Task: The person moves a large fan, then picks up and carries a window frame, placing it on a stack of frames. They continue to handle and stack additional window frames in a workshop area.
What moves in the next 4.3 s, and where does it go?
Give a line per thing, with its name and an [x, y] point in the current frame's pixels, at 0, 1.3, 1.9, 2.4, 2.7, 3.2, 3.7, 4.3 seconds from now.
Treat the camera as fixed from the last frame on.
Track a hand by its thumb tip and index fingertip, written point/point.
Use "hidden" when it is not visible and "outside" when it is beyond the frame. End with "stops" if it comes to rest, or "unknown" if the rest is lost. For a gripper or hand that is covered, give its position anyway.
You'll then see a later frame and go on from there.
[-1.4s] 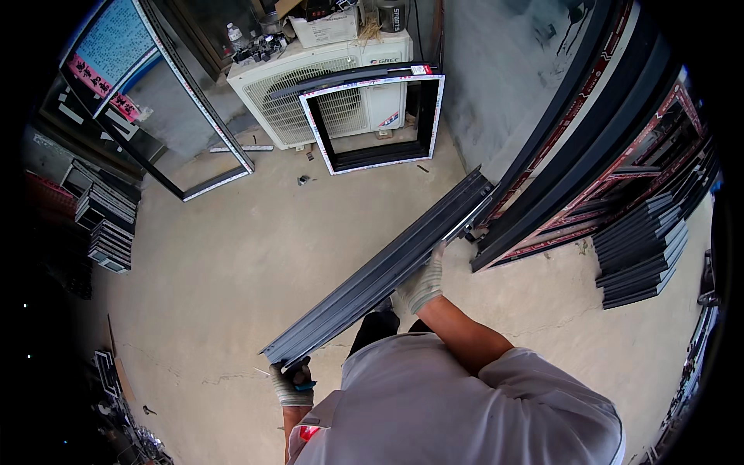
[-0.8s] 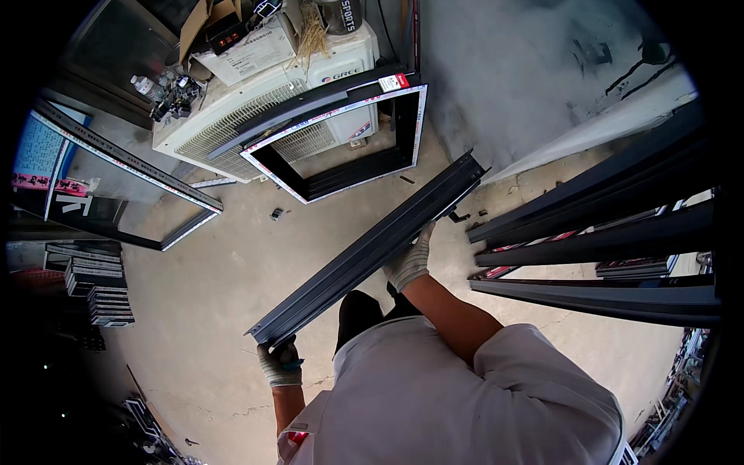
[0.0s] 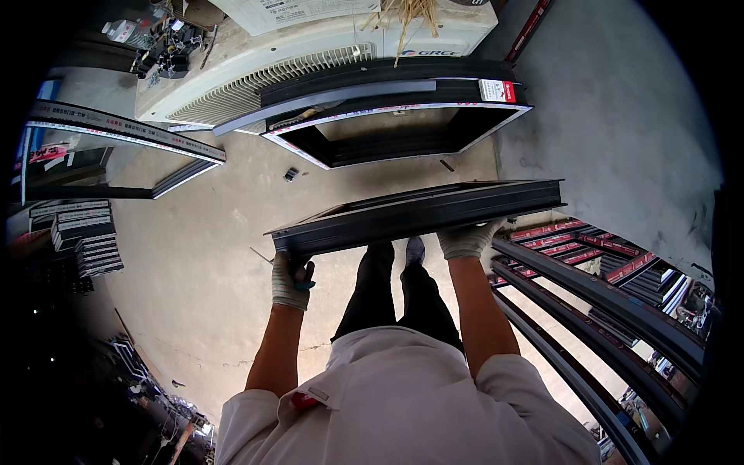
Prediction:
dark window frame with sash and handle: [413, 214] [410, 214] [407, 221] [380, 227] [350, 225] [356, 222] [353, 218] [360, 217]
teal-handled screwdriver: [273, 263] [281, 251] [289, 261] [289, 274] [276, 250] [303, 229] [307, 224] [309, 223]
left hand: [283, 246]/[294, 249] [288, 238]/[298, 238] [293, 247]/[303, 246] [295, 256]/[305, 258] [281, 239]/[298, 236] [303, 226]/[306, 225] stops
right hand: [512, 215]/[472, 188] [479, 213]/[455, 218] [444, 214]/[449, 203] [446, 215]/[449, 203] [384, 168]/[388, 164] [296, 138]/[303, 130] [304, 129]/[306, 122] [305, 126]/[304, 109]

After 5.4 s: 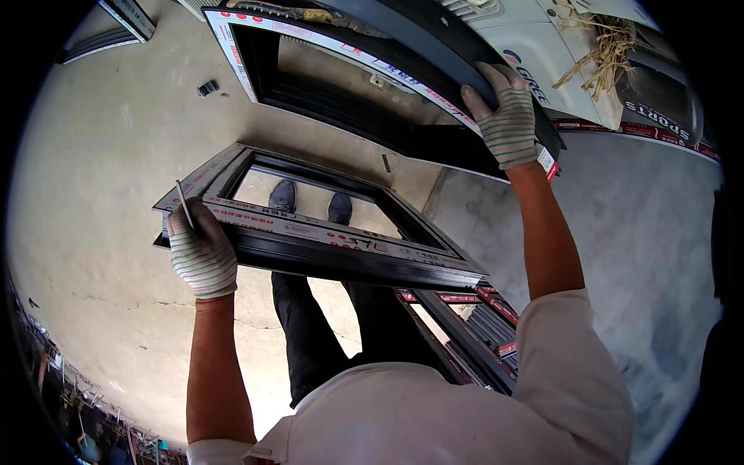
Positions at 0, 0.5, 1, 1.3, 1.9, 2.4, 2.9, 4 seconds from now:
dark window frame with sash and handle: [331, 244] [331, 247] [326, 245] [325, 246] [326, 248] [335, 248] [340, 248] [311, 239]
long gray strip: [413, 33] [401, 25] [412, 25] [418, 28] [412, 29] [389, 13] outside [294, 90]
teal-handled screwdriver: [186, 209] [190, 206] [192, 203] [190, 202] [193, 204] [191, 202] [182, 204] [161, 343]
left hand: [197, 207]/[197, 202] [199, 204]/[197, 202] [201, 203]/[198, 198] [200, 202]/[196, 198] [201, 205]/[198, 201] [199, 203]/[198, 198] [196, 208]/[200, 204] [168, 340]/[185, 337]

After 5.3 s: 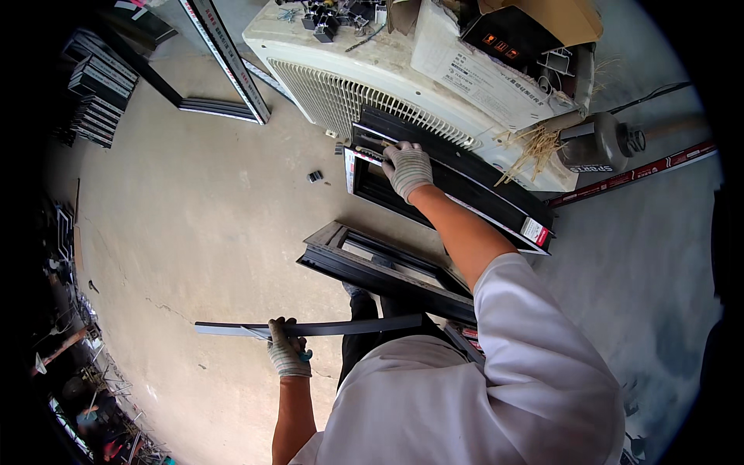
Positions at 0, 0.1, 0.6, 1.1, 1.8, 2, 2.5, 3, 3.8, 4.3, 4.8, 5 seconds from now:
long gray strip: [312, 329] [309, 326] [306, 326] [307, 328] [312, 329] [303, 317] [284, 289] [283, 295] [312, 310] [308, 307] stops
yellow-handled pliers: [374, 146] [374, 149] [378, 146] [328, 103] [372, 56] stops
teal-handled screwdriver: [267, 339] [267, 337] [265, 336] [266, 337] [268, 343] [268, 330] [269, 311] [262, 314] [279, 323] [277, 316] [259, 314] [253, 313]
left hand: [271, 319]/[283, 318] [271, 318]/[283, 317] [269, 318]/[282, 316] [271, 321]/[283, 319] [270, 323]/[286, 318] [268, 313]/[286, 309] [280, 291]/[293, 288] [279, 296]/[286, 297] [288, 306]/[303, 304] [281, 301]/[297, 292] [259, 293]/[276, 286] [255, 290]/[271, 285]
right hand: [388, 165]/[390, 153] [386, 165]/[389, 151] [385, 159]/[393, 148] [338, 119]/[333, 102] [361, 104]/[364, 87] [362, 255]/[360, 237] [385, 320]/[393, 316] [373, 320]/[389, 342] [383, 338]/[397, 337] [399, 343]/[407, 336] [398, 328]/[401, 315] [393, 326]/[395, 308]

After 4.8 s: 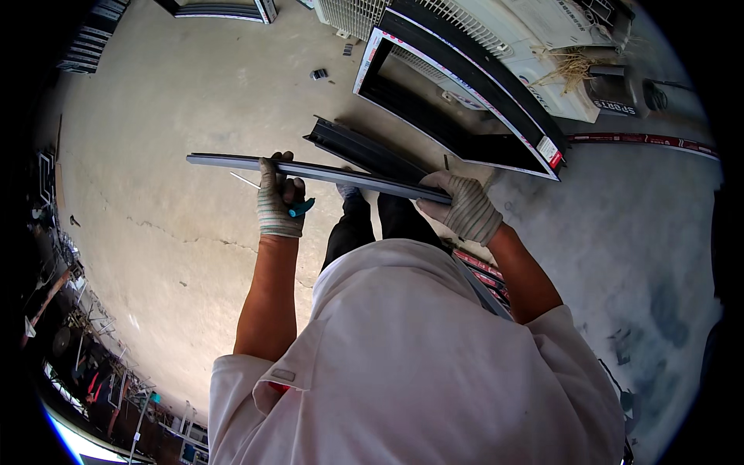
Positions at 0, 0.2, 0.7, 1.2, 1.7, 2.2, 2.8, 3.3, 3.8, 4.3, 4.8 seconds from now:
long gray strip: [320, 172] [320, 167] [320, 156] outside hidden [591, 6] stops
red and white cigarette pack: [550, 152] [550, 152] [550, 152] [550, 152] [550, 152] [550, 152] [550, 152] [548, 150] [539, 148] [453, 147] [426, 136]
teal-handled screwdriver: [258, 187] [252, 185] [255, 192] [270, 222] [273, 250] [278, 247] [277, 234] [281, 243] [292, 233] [291, 251] [301, 248]
left hand: [262, 160]/[282, 156] [258, 157]/[276, 154] [265, 168]/[282, 163] [288, 210]/[295, 211] [288, 239]/[293, 241] [294, 238]/[299, 241] [295, 226]/[299, 230] [298, 235]/[302, 239] [311, 226]/[314, 230] [309, 240]/[314, 243] [315, 240]/[321, 241]
right hand: [422, 204]/[425, 192] [421, 198]/[424, 178] [422, 197]/[436, 184] [504, 81]/[492, 88] [598, 11]/[584, 10] [617, 82]/[586, 66] [489, 143]/[487, 148] [535, 144]/[558, 165] [526, 142]/[546, 147] [442, 152]/[461, 141] [417, 144]/[433, 129]

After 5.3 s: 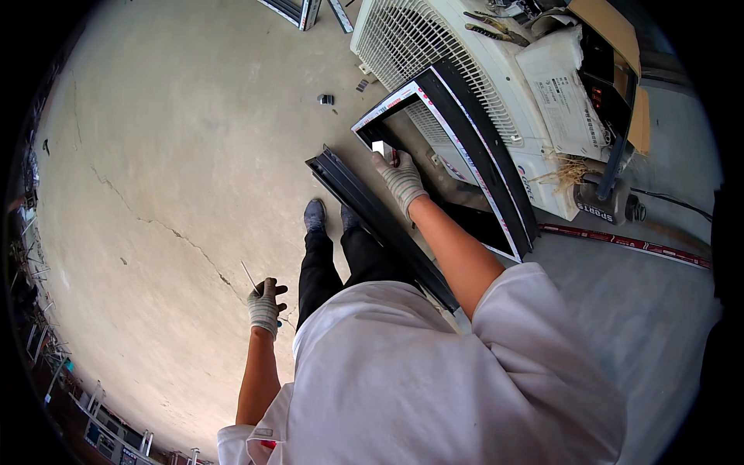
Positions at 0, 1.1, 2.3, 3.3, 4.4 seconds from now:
dark window frame with sash and handle: [384, 227] [387, 227] [371, 235] [357, 236] [356, 240]
black window frame with white tape: [479, 157] [479, 157] [479, 157] [479, 157] [462, 195]
red and white cigarette pack: [385, 152] [272, 201] [287, 62] [322, 86] [322, 86]
teal-handled screwdriver: [253, 285] [252, 199] [243, 47] [420, 119] [421, 152]
left hand: [270, 277]/[276, 280] [281, 200]/[284, 204] [270, 50]/[264, 58] [438, 135]/[421, 142] [436, 159]/[432, 168]
right hand: [372, 160]/[391, 157] [350, 213]/[374, 181] [382, 223]/[395, 225] [424, 275]/[409, 275] [422, 279]/[403, 277]

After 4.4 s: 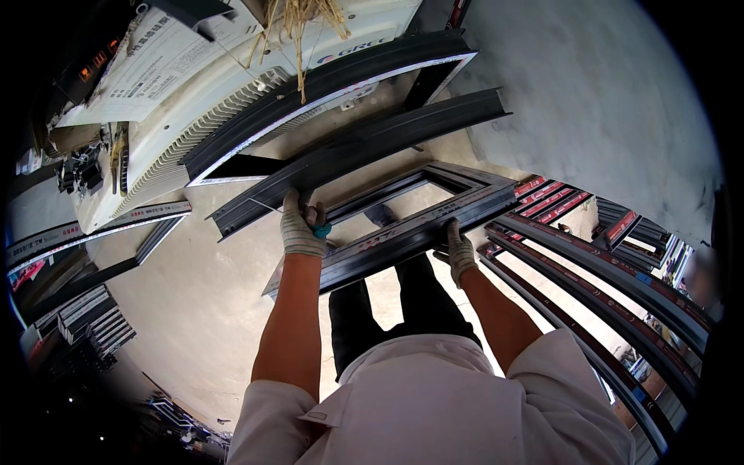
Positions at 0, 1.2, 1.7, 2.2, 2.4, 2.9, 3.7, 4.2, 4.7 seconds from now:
dark window frame with sash and handle: [395, 238] [389, 240] [393, 236] [394, 234] [396, 232] [389, 237] [356, 255] [337, 263] [315, 279]
black window frame with white tape: [355, 149] [339, 168] [334, 173] [338, 171] [333, 171] [314, 174] stops
teal-handled screwdriver: [279, 210] [294, 214] [290, 217] [295, 210] [313, 202] [318, 210] [347, 340] [323, 349] [290, 364]
left hand: [293, 188]/[303, 195] [307, 198]/[311, 202] [294, 197]/[306, 203] [296, 192]/[313, 206] [316, 186]/[332, 193] [325, 206]/[344, 207] [349, 332]/[359, 330] [323, 343]/[333, 340] [293, 359]/[302, 356]
right hand: [454, 220]/[446, 229] [462, 216]/[452, 227] [463, 216]/[453, 230] [463, 215]/[452, 230] [460, 216]/[450, 233] [436, 235]/[444, 245] [351, 220]/[360, 216] [333, 251]/[342, 247] [310, 279]/[320, 274]

